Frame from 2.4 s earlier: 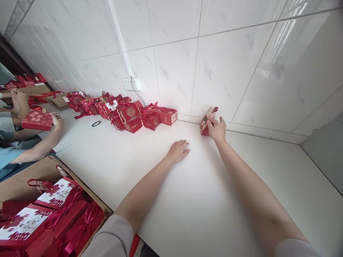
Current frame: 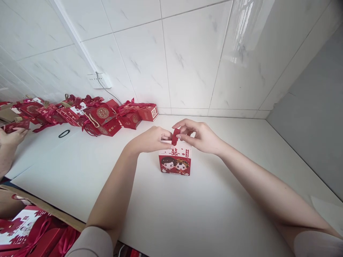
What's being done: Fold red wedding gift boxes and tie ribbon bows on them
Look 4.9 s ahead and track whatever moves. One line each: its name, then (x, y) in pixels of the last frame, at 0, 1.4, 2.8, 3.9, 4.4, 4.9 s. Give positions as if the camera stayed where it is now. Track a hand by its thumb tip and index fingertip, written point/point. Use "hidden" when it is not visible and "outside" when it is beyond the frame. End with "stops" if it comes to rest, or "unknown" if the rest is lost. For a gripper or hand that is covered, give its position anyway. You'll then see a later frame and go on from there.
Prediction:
red and white gift box with cartoon wedding couple: (175, 158) (177, 157) (176, 155) (175, 130) (169, 145) (180, 140)
left hand: (174, 146)/(168, 148) (167, 149)/(155, 142) (168, 149)/(158, 147) (166, 129)/(167, 131) unknown
right hand: (179, 136)/(175, 129) (196, 142)/(194, 141) (186, 145)/(195, 148) (185, 130)/(177, 126) (177, 142)/(176, 134) (185, 133)/(186, 136)

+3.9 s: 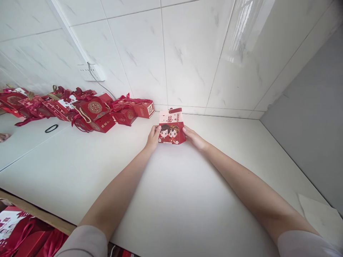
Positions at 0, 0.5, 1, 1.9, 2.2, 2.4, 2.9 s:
red and white gift box with cartoon wedding couple: (171, 128) (165, 144) (176, 139) (175, 133) (181, 137) (182, 135) (179, 135)
right hand: (181, 129)/(173, 124) (173, 140)/(172, 133) (181, 132)/(182, 134) (184, 130)/(178, 132) (187, 125)/(183, 132) (188, 125)/(189, 132) (188, 124)/(184, 131)

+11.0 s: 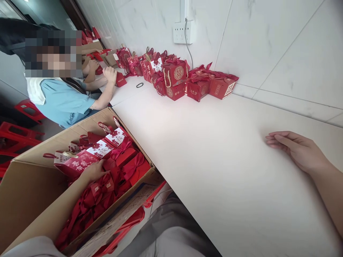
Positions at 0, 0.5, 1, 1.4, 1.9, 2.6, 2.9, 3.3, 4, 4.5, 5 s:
red gift box with ribbon bow and gold rope handle: (176, 73) (176, 73) (176, 73) (176, 73) (173, 66) (255, 158) (273, 163) (273, 161) (274, 160) (269, 162) (263, 159)
left hand: (110, 171)/(106, 161) (109, 172)/(109, 159) (115, 121)/(111, 118) (187, 83)/(173, 69) (172, 67)/(159, 57) (233, 144)/(267, 142) (265, 138)/(265, 135) (258, 151)/(257, 148) (255, 151)/(247, 146) (255, 154)/(247, 154) (255, 149)/(245, 152)
right hand: (274, 137)/(270, 136) (272, 135)/(268, 135) (270, 131)/(265, 132) (271, 128)/(264, 130) (270, 125)/(264, 128) (274, 125)/(270, 124) (331, 126)/(307, 122) (286, 175)/(282, 176) (325, 193)/outside (283, 188)/(320, 217) (282, 183)/(326, 207)

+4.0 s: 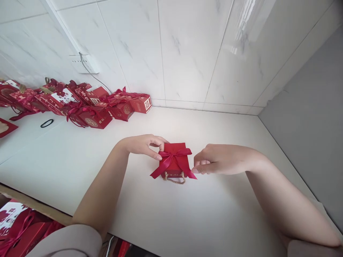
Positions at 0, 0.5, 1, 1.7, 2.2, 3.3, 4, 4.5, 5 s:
red gift box with ribbon bow and gold rope handle: (175, 160) (172, 163) (171, 162) (168, 164) (167, 164) (167, 166) stops
left hand: (162, 160)/(159, 157) (162, 162)/(160, 164) (161, 158)/(159, 163) (165, 146)/(161, 157) (164, 145)/(157, 156) (166, 147)/(157, 158) (163, 147)/(158, 163) (162, 151)/(158, 163) (165, 166)/(153, 164)
right hand: (196, 170)/(209, 176) (180, 180)/(199, 188) (184, 175)/(202, 178) (187, 175)/(200, 181) (187, 173)/(203, 176) (200, 175)/(197, 185) (198, 181)/(206, 184) (180, 165)/(182, 166) (177, 163)/(185, 166)

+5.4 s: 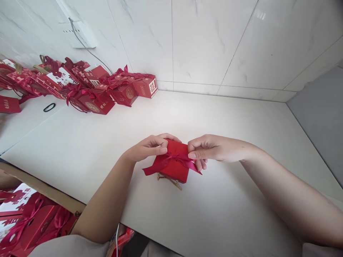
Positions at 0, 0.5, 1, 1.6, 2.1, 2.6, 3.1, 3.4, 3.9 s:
red gift box with ribbon bow and gold rope handle: (174, 161) (174, 162) (173, 161) (177, 159) (176, 160) (179, 163) (177, 162) (175, 163) (181, 159)
left hand: (170, 153)/(157, 157) (168, 152)/(157, 156) (166, 151)/(155, 156) (163, 161)/(159, 159) (164, 160)/(157, 159) (166, 163)/(159, 160) (165, 164)/(158, 160) (156, 181)/(174, 133) (165, 170)/(176, 131)
right hand: (189, 158)/(198, 163) (190, 160)/(200, 163) (191, 153)/(191, 152) (197, 166)/(201, 171) (196, 164)/(198, 170) (204, 174)/(205, 175) (209, 187)/(211, 185) (207, 165)/(201, 152) (211, 167)/(192, 130)

